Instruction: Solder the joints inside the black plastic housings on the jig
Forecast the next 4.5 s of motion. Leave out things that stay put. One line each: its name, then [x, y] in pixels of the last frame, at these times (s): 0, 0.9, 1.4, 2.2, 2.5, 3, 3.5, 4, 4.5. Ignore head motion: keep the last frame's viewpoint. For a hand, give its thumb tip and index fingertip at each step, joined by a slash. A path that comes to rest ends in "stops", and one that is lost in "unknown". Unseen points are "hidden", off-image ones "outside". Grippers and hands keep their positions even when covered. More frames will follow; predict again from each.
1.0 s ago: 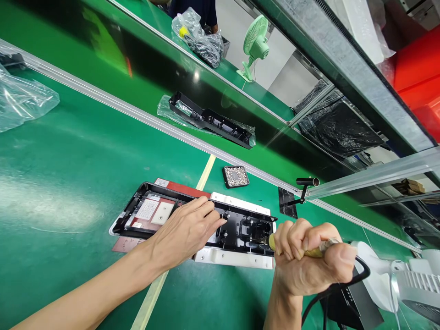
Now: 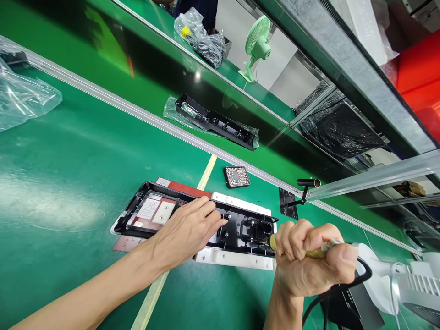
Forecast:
corded soldering iron with yellow handle: [298, 247] [298, 247] [299, 246] [299, 247] [301, 247] [312, 255] [306, 231] [301, 226] [299, 218]
right hand: [353, 245]/[310, 252] [352, 244]/[310, 252] [347, 242]/[312, 253] [351, 241]/[312, 253] [350, 239]/[315, 253] [368, 257]/[332, 268] [348, 217]/[321, 236] [332, 209]/[314, 225] [343, 202]/[306, 215]

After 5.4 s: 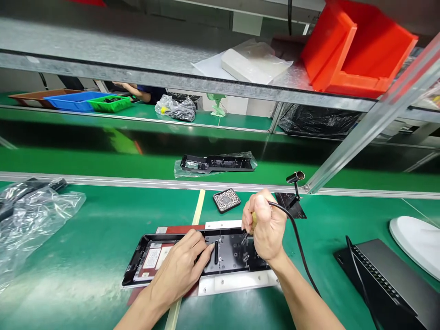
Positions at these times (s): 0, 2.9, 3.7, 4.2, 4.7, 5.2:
right hand: [256, 199]/[254, 219] [262, 190]/[249, 211] [262, 190]/[250, 211] [262, 189]/[252, 206] [260, 191]/[250, 211] [259, 192]/[249, 210]

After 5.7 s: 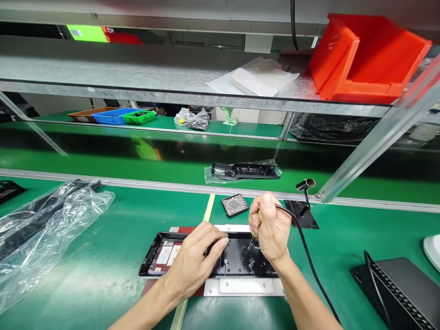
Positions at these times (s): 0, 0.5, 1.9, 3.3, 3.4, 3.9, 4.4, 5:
left hand: [222, 241]/[227, 244] [248, 201]/[269, 215] [253, 192]/[266, 216] [256, 192]/[264, 219] [256, 192]/[265, 219] [255, 194]/[262, 219] stops
right hand: [263, 198]/[254, 216] [261, 195]/[241, 191] [259, 199]/[243, 206] [258, 199]/[245, 209] stops

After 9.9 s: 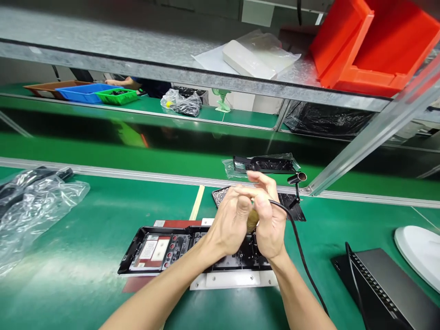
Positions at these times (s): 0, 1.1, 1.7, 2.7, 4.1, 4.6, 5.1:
corded soldering iron with yellow handle: [252, 218] [246, 219] [247, 220] [242, 220] stops
left hand: [246, 199]/[260, 214] [200, 246]/[193, 251] stops
right hand: [259, 197]/[237, 195] [264, 193]/[254, 212] [263, 195]/[253, 213] [261, 196]/[249, 217] stops

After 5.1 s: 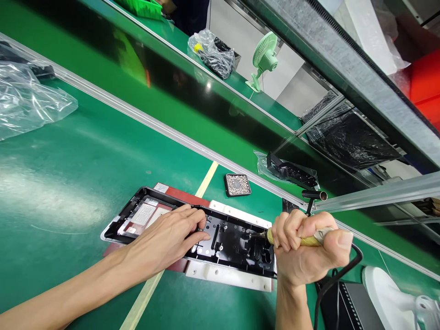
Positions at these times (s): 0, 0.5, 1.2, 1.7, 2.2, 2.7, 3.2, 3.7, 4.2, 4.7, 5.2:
right hand: [345, 226]/[307, 240] [344, 227]/[306, 242] [345, 227]/[306, 242] [344, 226]/[308, 240] [346, 225]/[307, 238] [341, 225]/[306, 239] [342, 224]/[305, 239] [347, 226]/[305, 239] [341, 224]/[305, 239] [342, 224]/[304, 239] [335, 222]/[305, 239]

